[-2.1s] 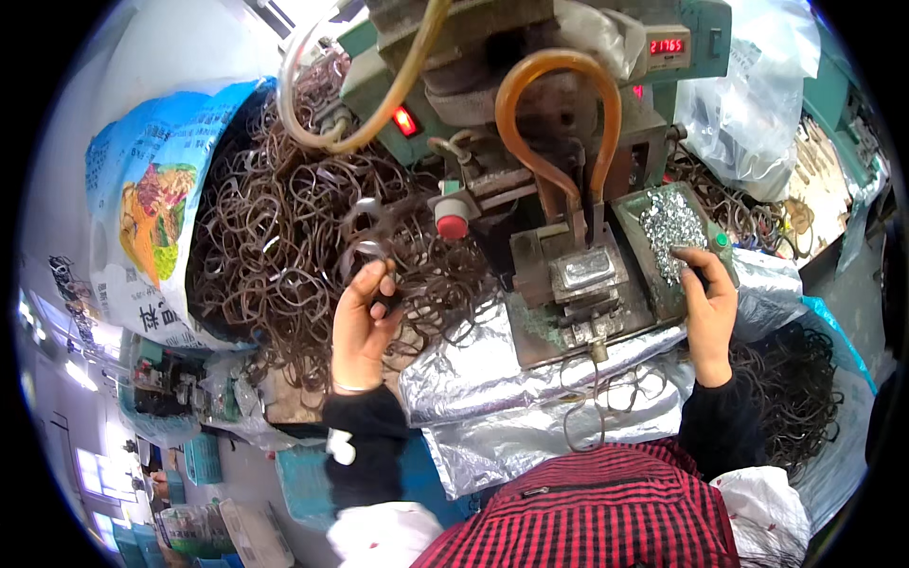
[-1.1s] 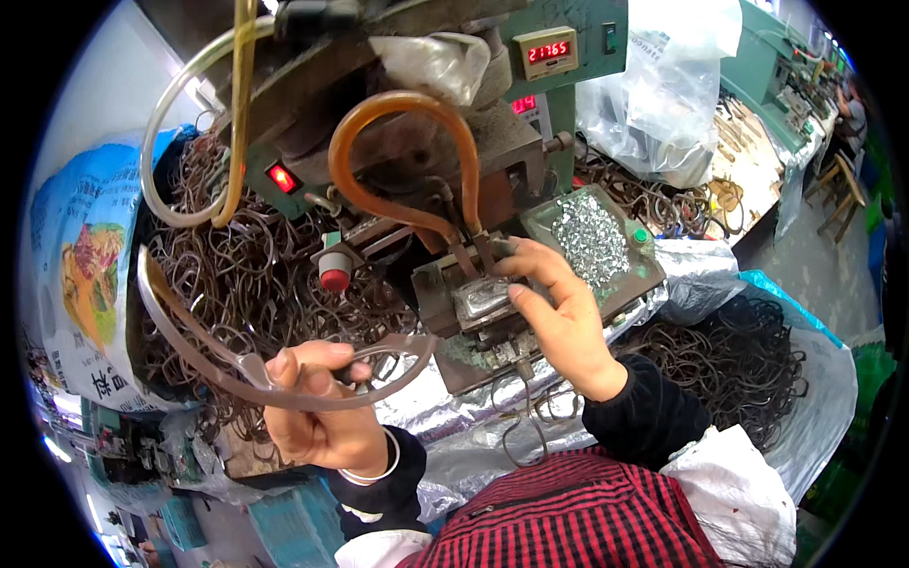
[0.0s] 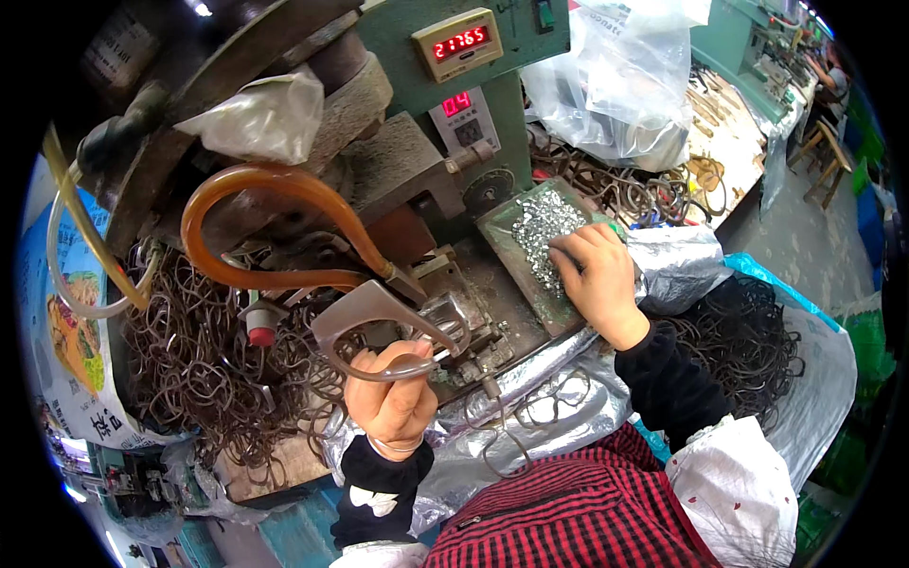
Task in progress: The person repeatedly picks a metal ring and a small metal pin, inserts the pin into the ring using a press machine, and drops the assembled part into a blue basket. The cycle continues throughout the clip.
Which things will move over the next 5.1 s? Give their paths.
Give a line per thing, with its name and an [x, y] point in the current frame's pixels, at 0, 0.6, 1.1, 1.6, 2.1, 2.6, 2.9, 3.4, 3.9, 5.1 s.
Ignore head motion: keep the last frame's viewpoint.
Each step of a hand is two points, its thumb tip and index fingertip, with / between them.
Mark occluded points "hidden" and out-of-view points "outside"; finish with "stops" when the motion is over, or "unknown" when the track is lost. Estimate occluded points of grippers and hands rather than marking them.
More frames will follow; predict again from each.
brown plastic eyeglass frame: [389, 331] [407, 345] [477, 310] [477, 310] [416, 334] [488, 457] hidden hidden hidden hidden
brown plastic eyeglass frame: hidden hidden hidden [310, 455] [272, 385] [331, 336] [397, 343] [401, 333] [434, 343] [438, 376]
left hand: [403, 363]/[427, 352] [420, 361]/[438, 349] [234, 447]/[228, 436] [307, 445]/[303, 447] [281, 412]/[265, 392] [358, 370]/[367, 355] [418, 362]/[437, 354] [425, 361]/[436, 349] [427, 395]/[398, 368] [293, 333]/[286, 313]
right hand: [559, 253]/[562, 250] [526, 212]/[527, 203] [554, 212]/[551, 203] [635, 271]/[632, 259] [449, 289]/[457, 241] [492, 294]/[476, 266] [554, 249]/[559, 239] [511, 223]/[510, 214] [589, 277]/[594, 272] [473, 361]/[457, 341]

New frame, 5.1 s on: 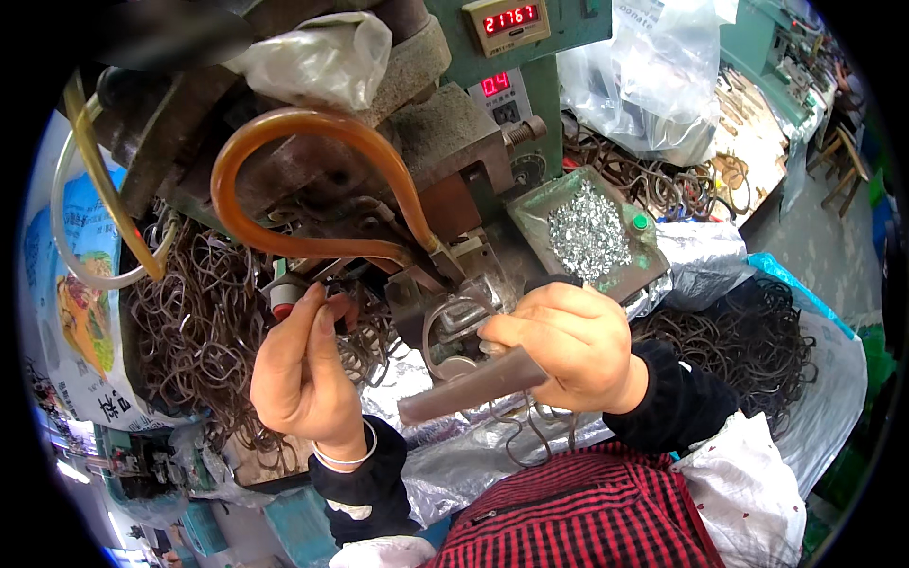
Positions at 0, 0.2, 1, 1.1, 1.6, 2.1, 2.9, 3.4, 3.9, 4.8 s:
brown plastic eyeglass frame: [469, 362] [475, 344] [489, 350] [470, 363] [470, 368] [492, 354] [447, 284] [222, 424] [287, 364] [431, 345]
left hand: [317, 314]/[311, 293] [320, 312]/[313, 292] [313, 309]/[307, 287] [316, 312]/[309, 291] [315, 389]/[312, 352] [270, 311]/[267, 272] [449, 399]/[425, 360] [259, 441]/[199, 398] [318, 386]/[280, 359] [448, 358]/[471, 346]
right hand: [506, 348]/[494, 326] [505, 346]/[490, 325] [504, 346]/[492, 326] [505, 344]/[493, 324] [511, 338]/[496, 320] [520, 336]/[503, 319] [514, 320]/[510, 310] [498, 313]/[495, 247] [517, 292]/[511, 213] [602, 262]/[612, 252]

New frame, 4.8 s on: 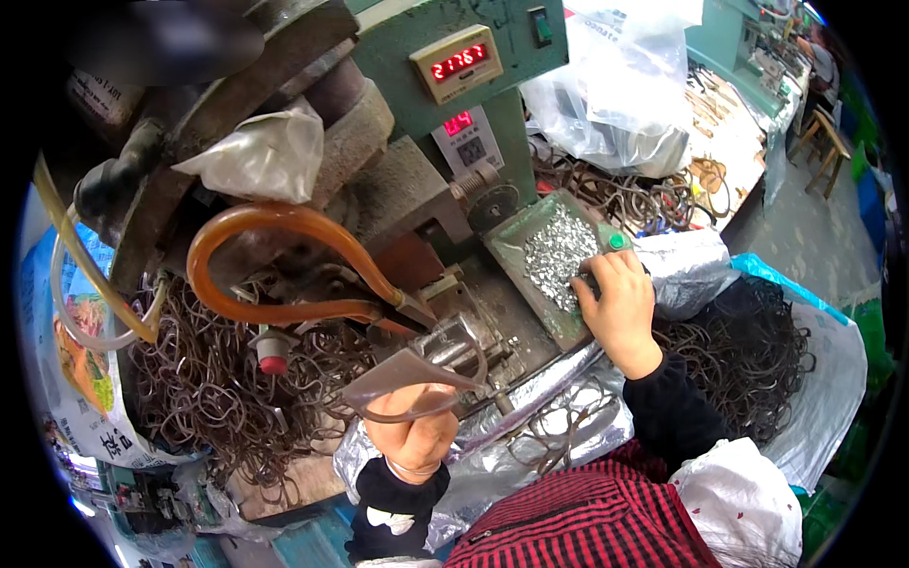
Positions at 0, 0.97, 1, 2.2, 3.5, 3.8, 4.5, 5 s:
brown plastic eyeglass frame: [415, 381] [428, 378] [430, 378] [434, 369] hidden hidden hidden hidden
brown plastic eyeglass frame: hidden hidden hidden [339, 381] [417, 361] [509, 315] [509, 315] [509, 279]
left hand: [432, 392]/[450, 381] [441, 382]/[458, 381] [438, 384]/[455, 387] [319, 387]/[305, 371] [429, 387]/[444, 381] [352, 442]/[334, 427] [208, 368]/[201, 357] [265, 353]/[281, 362]
right hand: [581, 283]/[590, 273] [590, 230]/[585, 223] [585, 233]/[581, 226] [462, 301]/[464, 270] [560, 244]/[565, 237] [594, 256]/[593, 246] [632, 277]/[628, 266] [483, 286]/[484, 246]

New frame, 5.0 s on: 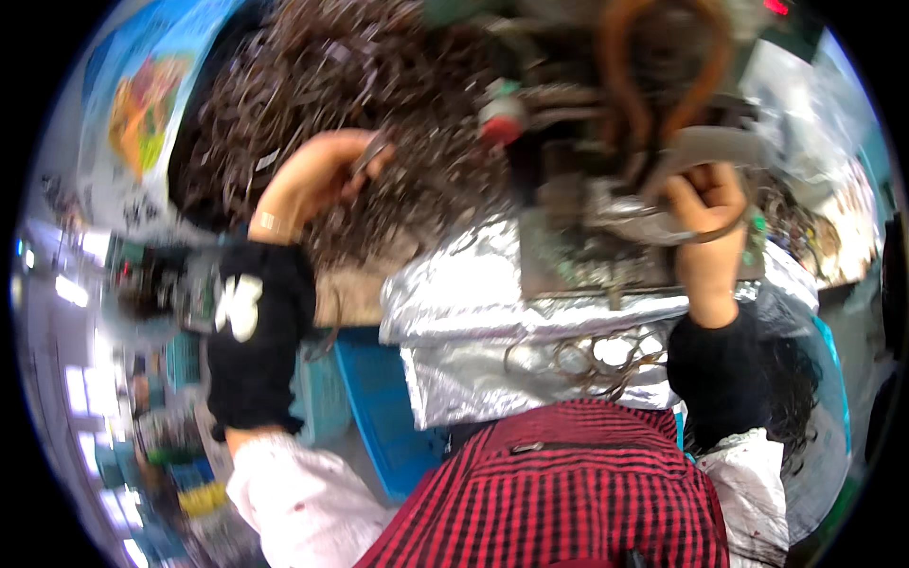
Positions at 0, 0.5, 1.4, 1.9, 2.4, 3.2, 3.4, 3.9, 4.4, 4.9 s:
brown plastic eyeglass frame: hidden hidden hidden [509, 389] [461, 396] [388, 186] [425, 82] [483, 180] [544, 218] [557, 219]
left hand: [373, 140]/[384, 158] [274, 298]/[278, 284] [502, 399]/[504, 407] [507, 384]/[509, 390] [440, 408]/[445, 404] [389, 250]/[374, 203] [448, 123]/[418, 68] [533, 229]/[549, 205] [580, 239]/[628, 232] [580, 237]/[613, 238]
right hand: [664, 176]/[676, 143] [735, 174]/[736, 140] [445, 303]/[435, 290] [374, 271]/[366, 258] [426, 311]/[426, 292] [653, 198]/[674, 155] [619, 186]/[635, 146] [667, 272]/[677, 169] [714, 218]/[723, 219] [687, 213]/[691, 195]

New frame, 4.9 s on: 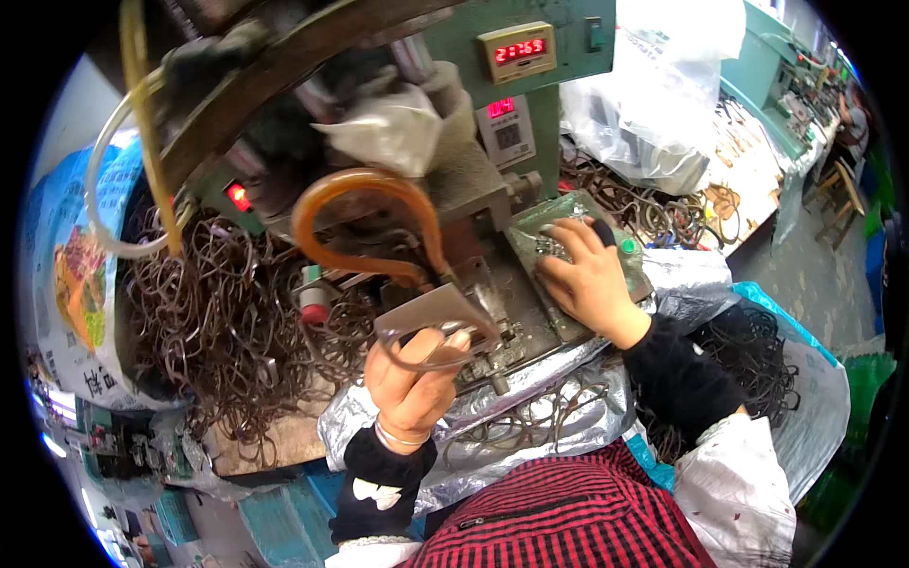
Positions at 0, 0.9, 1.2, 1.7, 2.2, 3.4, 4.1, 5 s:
brown plastic eyeglass frame: [436, 328] [501, 304] [501, 304] [439, 280] hidden hidden hidden hidden
brown plastic eyeglass frame: hidden hidden [280, 315] [250, 339] [430, 324] [489, 306] [489, 306] hidden
brown plastic eyeglass frame: hidden hidden hidden hidden hidden hidden [306, 314] [428, 314]
left hand: [439, 349]/[461, 344] [327, 366]/[321, 363] [296, 352]/[285, 329] [272, 355]/[246, 325] [436, 347]/[460, 340] [303, 334]/[299, 326] [296, 334]/[292, 318] [434, 346]/[451, 337]
right hand: [558, 273]/[555, 257] [628, 280]/[628, 271] [556, 295]/[545, 281] [469, 297]/[470, 248] [579, 268]/[584, 249] [580, 247]/[577, 237] [512, 276]/[506, 255] [567, 314]/[571, 272]

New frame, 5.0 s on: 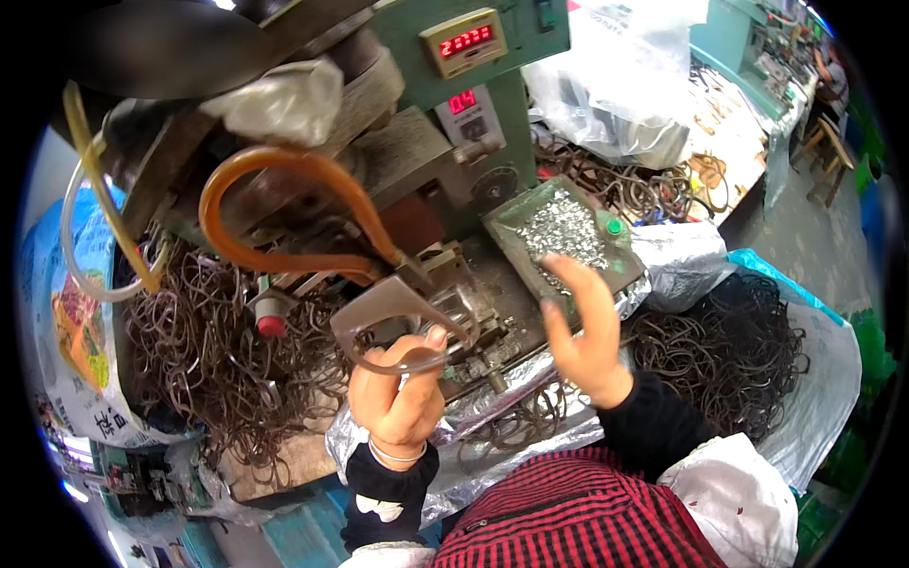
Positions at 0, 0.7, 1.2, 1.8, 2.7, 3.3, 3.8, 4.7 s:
brown plastic eyeglass frame: [401, 325] [398, 338] [446, 322] [446, 322] hidden hidden hidden hidden
brown plastic eyeglass frame: hidden hidden hidden [254, 379] [337, 333] [413, 340] stops
left hand: [419, 355]/[433, 344] [412, 356]/[434, 341] [280, 460]/[270, 445] [266, 386]/[262, 391] [373, 375]/[380, 358] [434, 349]/[448, 343] [315, 425]/[307, 413] [334, 377]/[332, 361]
right hand: [553, 305]/[550, 262] [503, 268]/[499, 259] [482, 258]/[478, 244] [589, 274]/[582, 265] [524, 328]/[506, 277] [560, 246]/[566, 237] [552, 227]/[552, 220] [484, 272]/[468, 252]

